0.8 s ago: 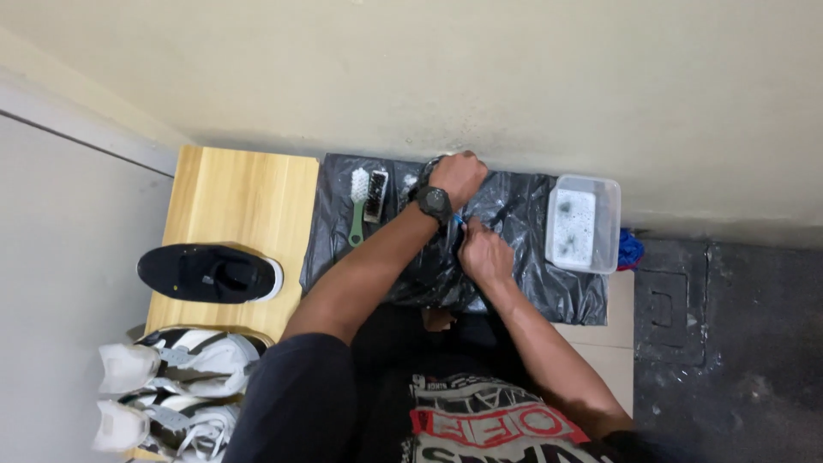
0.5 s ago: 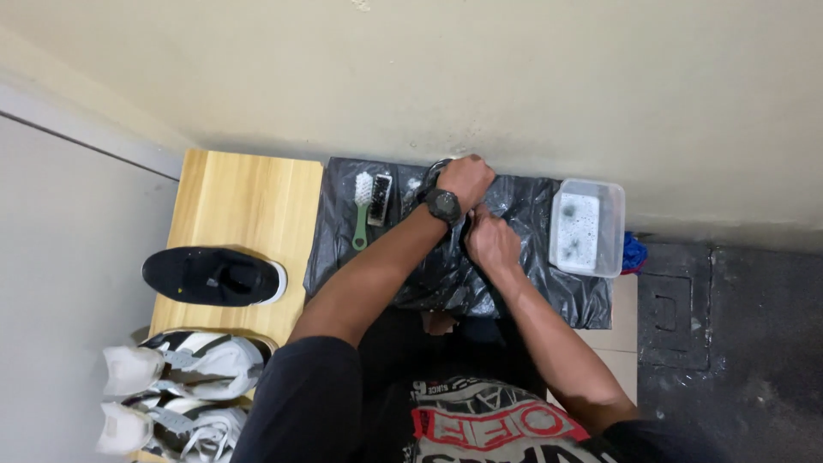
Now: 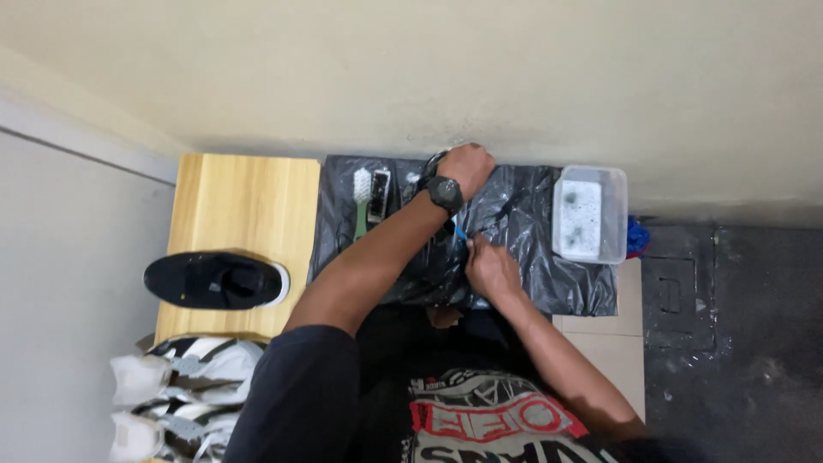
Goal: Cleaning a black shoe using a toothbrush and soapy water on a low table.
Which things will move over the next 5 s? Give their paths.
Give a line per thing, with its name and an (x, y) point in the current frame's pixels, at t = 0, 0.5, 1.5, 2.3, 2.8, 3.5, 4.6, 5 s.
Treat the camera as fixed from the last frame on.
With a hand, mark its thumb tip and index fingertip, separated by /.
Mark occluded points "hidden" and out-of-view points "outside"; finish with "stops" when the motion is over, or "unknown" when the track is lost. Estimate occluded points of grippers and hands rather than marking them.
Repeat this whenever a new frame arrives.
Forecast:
blue toothbrush: (463, 237) (462, 257) hidden (462, 260) (469, 226) (461, 255) (467, 225) (463, 258)
right hand: (473, 241)/(474, 252) (473, 267)/(472, 279) (472, 214)/(474, 223) (475, 273)/(474, 286) (471, 226)/(476, 235) (468, 264)/(470, 276) (466, 225)/(469, 238) (473, 268)/(474, 280)

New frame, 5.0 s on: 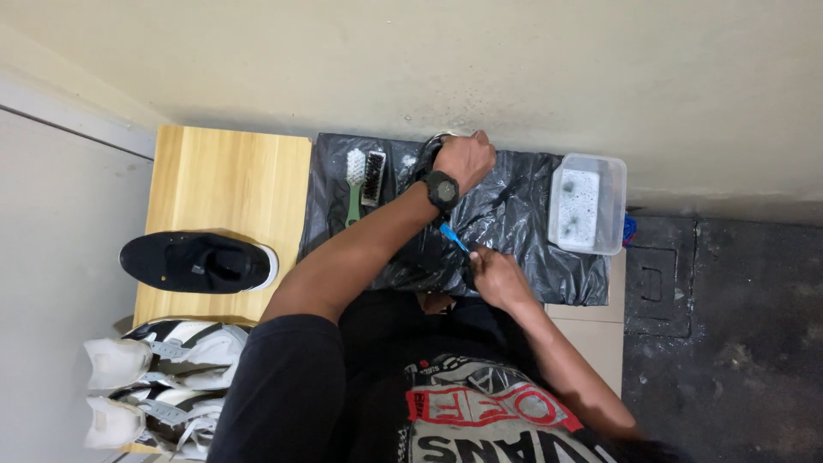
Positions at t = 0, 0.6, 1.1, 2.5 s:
blue toothbrush: (460, 244) (467, 213) (461, 226) (465, 229)
right hand: (470, 255)/(470, 267) (463, 212)/(465, 222) (469, 233)/(472, 242) (474, 236)/(477, 245)

